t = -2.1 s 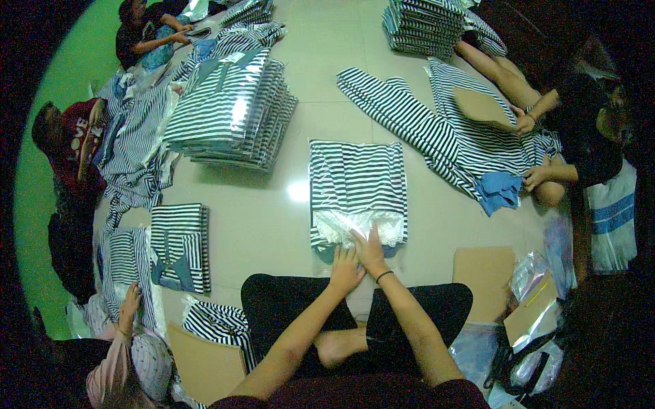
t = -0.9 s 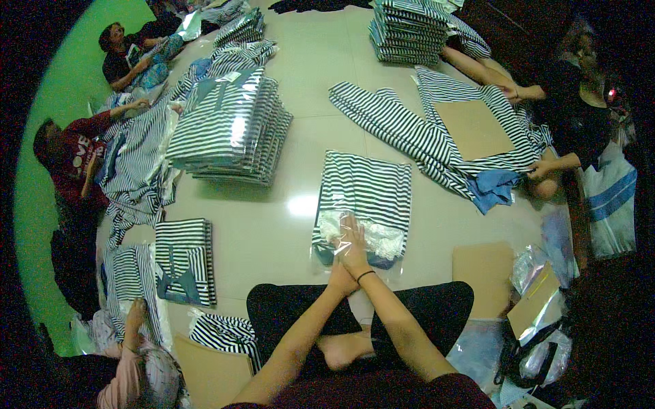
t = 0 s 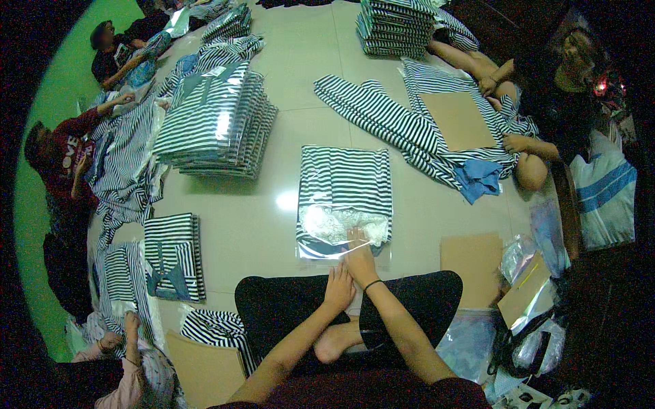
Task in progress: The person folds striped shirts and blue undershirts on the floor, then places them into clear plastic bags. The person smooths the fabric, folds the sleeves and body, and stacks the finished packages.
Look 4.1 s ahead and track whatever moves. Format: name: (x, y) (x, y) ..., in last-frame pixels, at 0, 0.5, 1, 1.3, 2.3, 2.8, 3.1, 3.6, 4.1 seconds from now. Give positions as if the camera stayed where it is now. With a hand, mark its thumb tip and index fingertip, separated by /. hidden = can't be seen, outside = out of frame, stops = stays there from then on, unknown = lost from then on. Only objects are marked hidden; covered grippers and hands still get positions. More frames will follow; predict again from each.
folded striped shirt in clear plastic bag: (345, 199) (345, 199) (347, 198) (349, 199) (355, 184) (352, 148) (342, 190) stops
left hand: (354, 286)/(349, 268) (352, 284)/(350, 264) (330, 265)/(321, 246) (327, 268)/(320, 250) (269, 140)/(271, 151) (259, 131)/(266, 140) (293, 245)/(292, 248) (301, 247)/(303, 248) (299, 252)/(301, 254)
right hand: (343, 251)/(350, 233) (341, 244)/(350, 225) (358, 268)/(367, 244) (366, 267)/(374, 248) (451, 149)/(444, 150) (450, 132)/(444, 138) (397, 243)/(399, 241) (309, 261)/(309, 255) (302, 259)/(302, 257)

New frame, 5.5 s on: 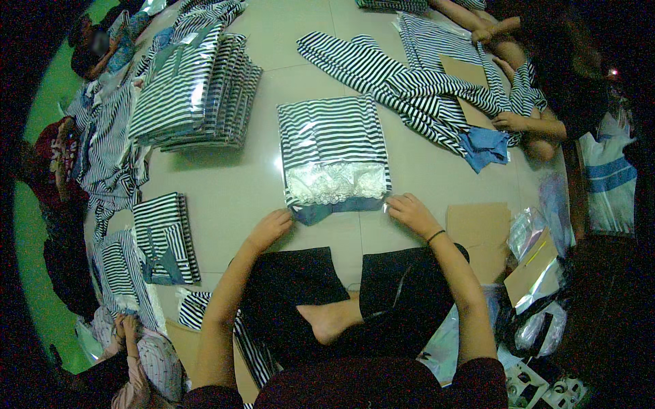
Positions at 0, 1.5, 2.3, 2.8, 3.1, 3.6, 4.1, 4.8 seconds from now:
folded striped shirt in clear plastic bag: (334, 157) (335, 156) (327, 136) (330, 206) (329, 204) (327, 207) (329, 215) (146, 45)
left hand: (286, 227)/(290, 221) (332, 221)/(319, 198) (274, 158)/(246, 138) (332, 203)/(330, 181) (332, 203)/(330, 181) (331, 197)/(322, 175) (311, 200)/(303, 184) (281, 275)/(257, 260)
right hand: (396, 214)/(393, 210) (335, 214)/(331, 193) (395, 131)/(397, 119) (339, 205)/(345, 183) (339, 205)/(345, 183) (342, 202)/(347, 179) (358, 201)/(362, 183) (206, 98)/(204, 36)

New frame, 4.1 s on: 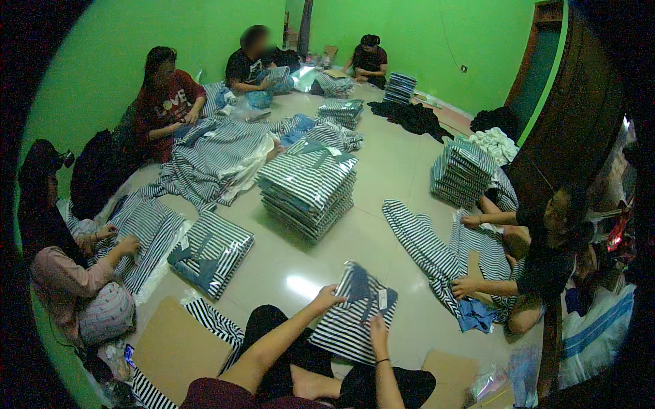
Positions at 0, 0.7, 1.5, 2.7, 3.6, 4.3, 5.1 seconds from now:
folded striped shirt in clear plastic bag: (355, 314) (386, 173) (311, 165) stops
bunch of striped shirts with blue collars: (219, 325) (219, 325) (219, 325) (219, 399) (211, 392) (272, 353) (301, 364)
brown cardboard sheet: (182, 351) (182, 351) (182, 351) (189, 352) (180, 355) (180, 379) (165, 361)
brown cardboard sheet: hidden hidden hidden hidden hidden outside (207, 397)
left hand: (347, 300)/(345, 289) (295, 335)/(287, 315) (296, 341)/(286, 321) (188, 398)/(176, 399) (159, 392)/(160, 386) outside/(172, 408) (180, 373)/(163, 366)
right hand: (371, 321)/(378, 312) (368, 208)/(386, 183) (298, 191)/(291, 167) (248, 334)/(249, 330) (228, 347)/(233, 336) (356, 338)/(358, 327) (385, 383)/(391, 367)

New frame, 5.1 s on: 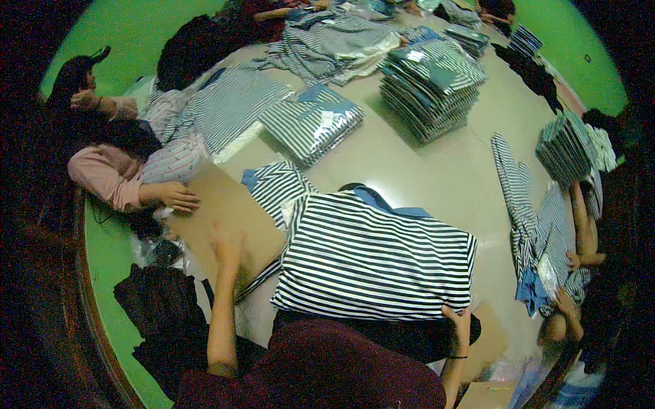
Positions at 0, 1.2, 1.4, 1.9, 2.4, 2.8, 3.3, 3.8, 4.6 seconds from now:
bunch of striped shirts with blue collars: (374, 256) (372, 274) (371, 282) (375, 274) (383, 275) (385, 281) (456, 264) hidden (447, 209)
brown cardboard sheet: (225, 225) (228, 88) stops
brown cardboard sheet: (256, 269) (232, 226) stops
left hand: (238, 236)/(223, 226) (330, 237)/(342, 218) (336, 235)/(335, 216) (330, 266)/(357, 258) (306, 268)/(323, 261) (296, 268)/(319, 262) (375, 189)/(421, 180) (591, 308)/(612, 277) (394, 228)/(379, 213)
right hand: (442, 309)/(452, 297) (421, 286)/(418, 270) (417, 292)/(416, 273) (418, 265)/(419, 241) (439, 333)/(433, 318) (441, 335)/(435, 319) (534, 321)/(547, 308) unknown

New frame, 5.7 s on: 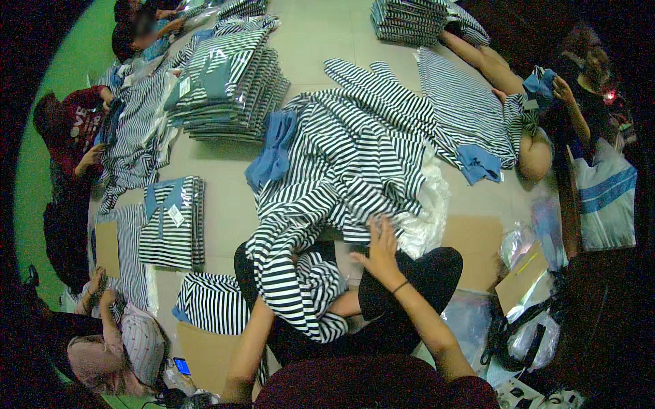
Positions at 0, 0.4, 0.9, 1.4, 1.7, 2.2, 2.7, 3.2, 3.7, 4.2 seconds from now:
bunch of striped shirts with blue collars: (333, 189) (329, 177) (330, 186) (332, 180) (341, 173) (349, 187) (361, 187) (369, 189) (364, 186) (360, 186)
left hand: (281, 246)/(299, 248) (261, 272)/(275, 275) (270, 292)/(281, 295) (261, 295)/(269, 296) (244, 294)/(250, 285) (237, 323)/(229, 309) (314, 179)/(307, 160) (375, 111)/(359, 86) (314, 84)/(297, 76) (312, 70)/(296, 60)
right hand: (356, 251)/(372, 219) (388, 217)/(381, 196) (347, 195)/(346, 173) (376, 169)/(383, 138) (412, 205)/(410, 187) (386, 255)/(385, 221) (416, 237)/(405, 225) (409, 163)/(406, 135) (404, 167)/(406, 150) (400, 164)/(399, 155)

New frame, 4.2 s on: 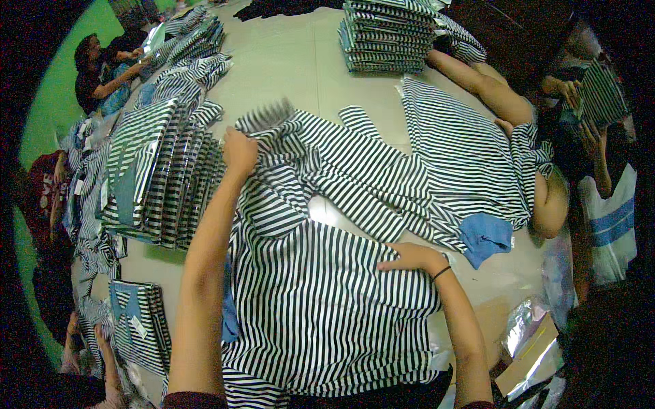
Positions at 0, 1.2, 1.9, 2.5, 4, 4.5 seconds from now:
bunch of striped shirts with blue collars: (327, 305) (327, 296) (328, 289) (338, 277) (298, 303) (294, 300)
left hand: (256, 138)/(235, 126) (299, 258)/(300, 237) (288, 306)/(285, 284) (258, 325)/(247, 304) (224, 316)/(217, 308) (238, 324)/(230, 315)
right hand: (380, 268)/(381, 245) (383, 238)/(401, 210) (386, 356)/(402, 310) (400, 341)/(403, 324) (246, 248)/(232, 236) (246, 238)/(237, 228)

